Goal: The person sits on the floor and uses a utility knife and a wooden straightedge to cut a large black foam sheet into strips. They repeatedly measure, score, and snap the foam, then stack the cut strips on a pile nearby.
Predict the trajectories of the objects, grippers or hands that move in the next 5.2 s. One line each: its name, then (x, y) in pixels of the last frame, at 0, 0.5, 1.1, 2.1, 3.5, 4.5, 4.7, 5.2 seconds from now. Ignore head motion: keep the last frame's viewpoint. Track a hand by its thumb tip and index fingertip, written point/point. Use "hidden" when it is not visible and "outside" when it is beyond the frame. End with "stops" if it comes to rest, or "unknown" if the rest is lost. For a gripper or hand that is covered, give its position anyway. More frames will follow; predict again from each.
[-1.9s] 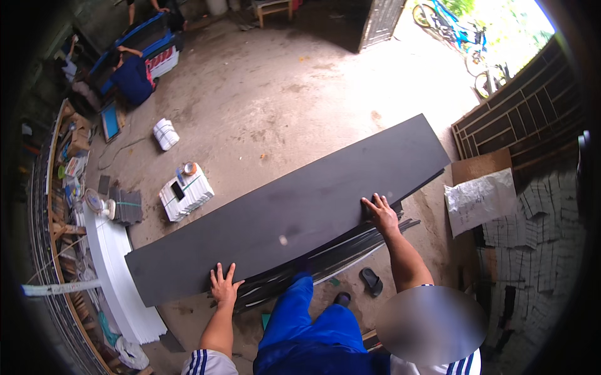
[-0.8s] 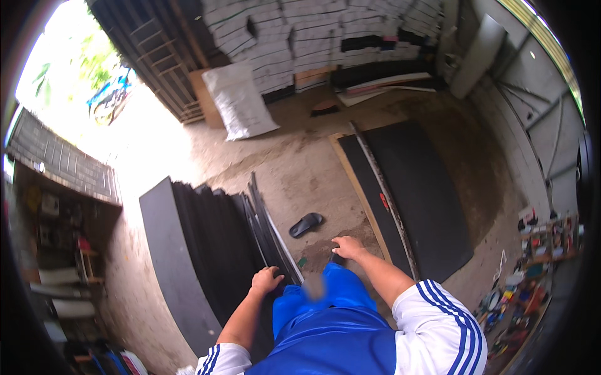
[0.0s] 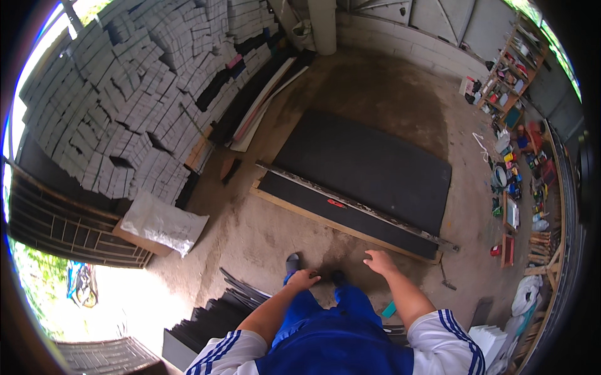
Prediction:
large black foam sheet: (360, 178) (360, 178) (360, 178) (360, 178) (372, 199) (354, 191) (358, 197) (370, 205)
long worn straightedge: (357, 205) (357, 205) (357, 205) (355, 182) (368, 183) stops
left hand: (320, 278)/(315, 272) (295, 268)/(292, 260) (314, 241)/(318, 223) unknown
right hand: (365, 262)/(367, 252) (343, 253)/(349, 244) (347, 225)/(352, 214) (372, 191)/(378, 184) (367, 239)/(367, 230) (360, 246)/(360, 233) (365, 245)/(364, 233) (365, 251)/(365, 240)

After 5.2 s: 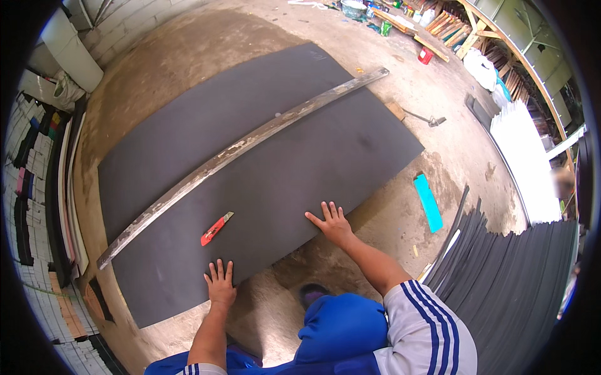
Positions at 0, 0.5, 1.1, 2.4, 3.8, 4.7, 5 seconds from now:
large black foam sheet: (249, 167) (217, 185) (228, 181) (246, 180) stops
teal rectangular template: (428, 202) (428, 202) (428, 202) (426, 202) (153, 323) (159, 337) (159, 336)
left hand: (237, 287)/(229, 262) (245, 281)/(240, 257) (264, 289)/(251, 265) (370, 225)/(362, 213) (172, 333)/(172, 332) (188, 345)/(192, 346) (190, 343)/(193, 345)
right hand: (325, 221)/(307, 211) (331, 220)/(313, 210) (338, 229)/(321, 218) (408, 229)/(423, 222) (162, 295)/(150, 281) (164, 311)/(149, 303) (163, 311)/(148, 303)

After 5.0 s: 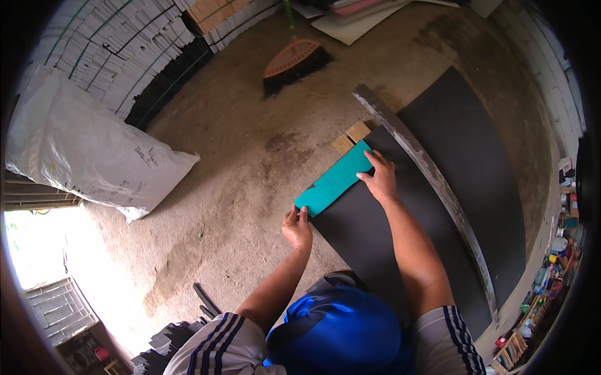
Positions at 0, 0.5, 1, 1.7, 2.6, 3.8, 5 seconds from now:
red utility knife: (442, 288) (442, 288) (442, 288) (439, 268) (373, 149) (439, 255) (418, 333)
teal rectangular template: (335, 180) (344, 174) (355, 182) (346, 181) (355, 172) (386, 222) (416, 324)
left hand: (304, 207)/(295, 204) (330, 176)/(318, 162) (349, 158)/(338, 140) (343, 151)/(333, 133) (354, 162)/(343, 144) (375, 218)/(383, 186) (375, 298)/(398, 296)
right hand: (360, 175)/(367, 151) (357, 175)/(364, 152) (383, 204)/(401, 194) (424, 262)/(430, 265) (379, 161)/(367, 145) (435, 259)/(438, 254) (413, 327)/(420, 321)

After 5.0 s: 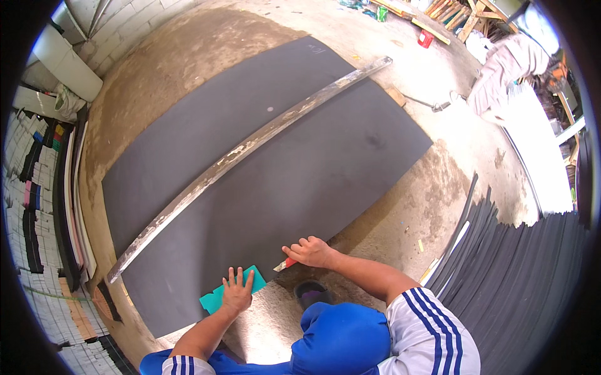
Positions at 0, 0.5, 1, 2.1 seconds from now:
red utility knife: (286, 263) (288, 265) (290, 241) hidden
teal rectangular template: (233, 291) (236, 292) (240, 276) outside
left hand: (250, 295)/(252, 271) (253, 295)/(255, 272) (269, 285)/(264, 258) (72, 347)/(81, 318)
right hand: (298, 254)/(286, 247) (301, 256)/(289, 248) (286, 250)/(293, 245) unknown

